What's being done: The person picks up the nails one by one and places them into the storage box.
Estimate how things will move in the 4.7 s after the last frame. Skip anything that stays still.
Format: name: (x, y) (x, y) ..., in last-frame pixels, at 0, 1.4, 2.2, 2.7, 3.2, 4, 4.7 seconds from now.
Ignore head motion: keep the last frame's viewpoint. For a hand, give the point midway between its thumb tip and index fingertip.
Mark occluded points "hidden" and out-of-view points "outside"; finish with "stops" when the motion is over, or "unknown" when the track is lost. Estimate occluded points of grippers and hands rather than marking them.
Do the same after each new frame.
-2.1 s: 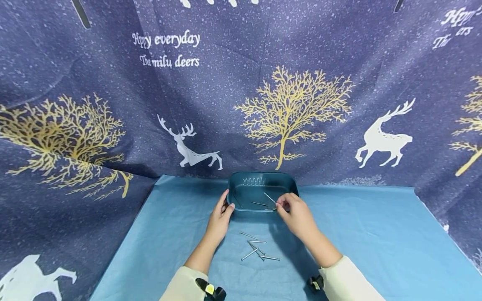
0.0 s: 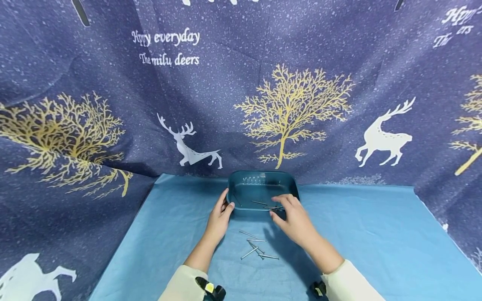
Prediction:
silver metal nail: (256, 241) (256, 241) (256, 240) (255, 240) (256, 239) (256, 232) (259, 223)
right hand: (270, 207) (264, 231) (263, 241) (264, 242) (264, 242) (264, 235) (265, 229)

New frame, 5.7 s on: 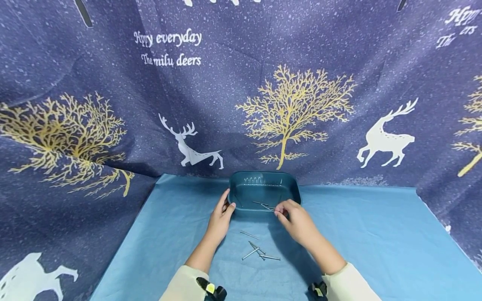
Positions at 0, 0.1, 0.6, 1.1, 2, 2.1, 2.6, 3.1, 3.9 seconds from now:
silver metal nail: (268, 207) (269, 206) (272, 201) (273, 197) hidden hidden hidden hidden hidden
right hand: (275, 215) (276, 214) (278, 209) (278, 203) (277, 203) (277, 204) (275, 212) (275, 217) (272, 228)

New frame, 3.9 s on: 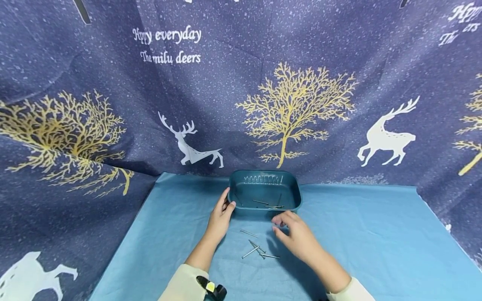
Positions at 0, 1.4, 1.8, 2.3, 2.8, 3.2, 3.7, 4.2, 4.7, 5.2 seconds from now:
silver metal nail: (270, 257) (268, 256) (268, 254) (267, 254) (266, 252) (266, 251) (266, 247) (267, 242) (268, 233) (270, 220)
right hand: (272, 227) (270, 255) (272, 256) (272, 256) (272, 255) (273, 254) (273, 251) (273, 247) (274, 238) (274, 227)

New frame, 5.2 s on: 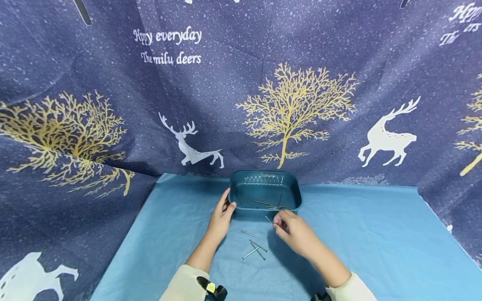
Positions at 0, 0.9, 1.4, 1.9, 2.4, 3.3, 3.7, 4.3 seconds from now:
silver metal nail: (270, 221) (276, 204) (281, 201) (282, 199) (271, 204) hidden hidden hidden
right hand: (275, 228) (279, 213) (283, 206) (283, 201) (281, 199) (277, 208) (273, 215) (268, 225)

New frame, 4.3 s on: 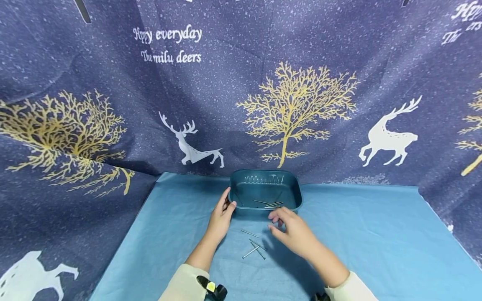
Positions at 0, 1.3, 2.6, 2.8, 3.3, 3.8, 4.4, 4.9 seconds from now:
silver metal nail: (251, 252) (251, 252) (253, 256) (251, 251) (251, 251) (250, 246) (251, 239) (254, 233)
right hand: (268, 224) (255, 249) (256, 253) (258, 253) (259, 253) (258, 249) (259, 246) (261, 240)

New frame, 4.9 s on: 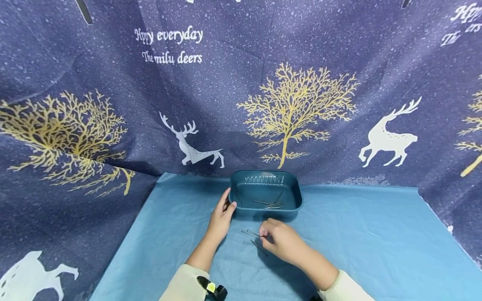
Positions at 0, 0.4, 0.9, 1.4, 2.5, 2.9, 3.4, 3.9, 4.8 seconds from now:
silver metal nail: (254, 233) (258, 229) (263, 221) (270, 206) (280, 200) hidden hidden hidden hidden
right hand: (261, 240) (264, 235) (269, 226) (275, 213) (283, 204) (282, 200) (282, 199) (280, 205) (277, 214)

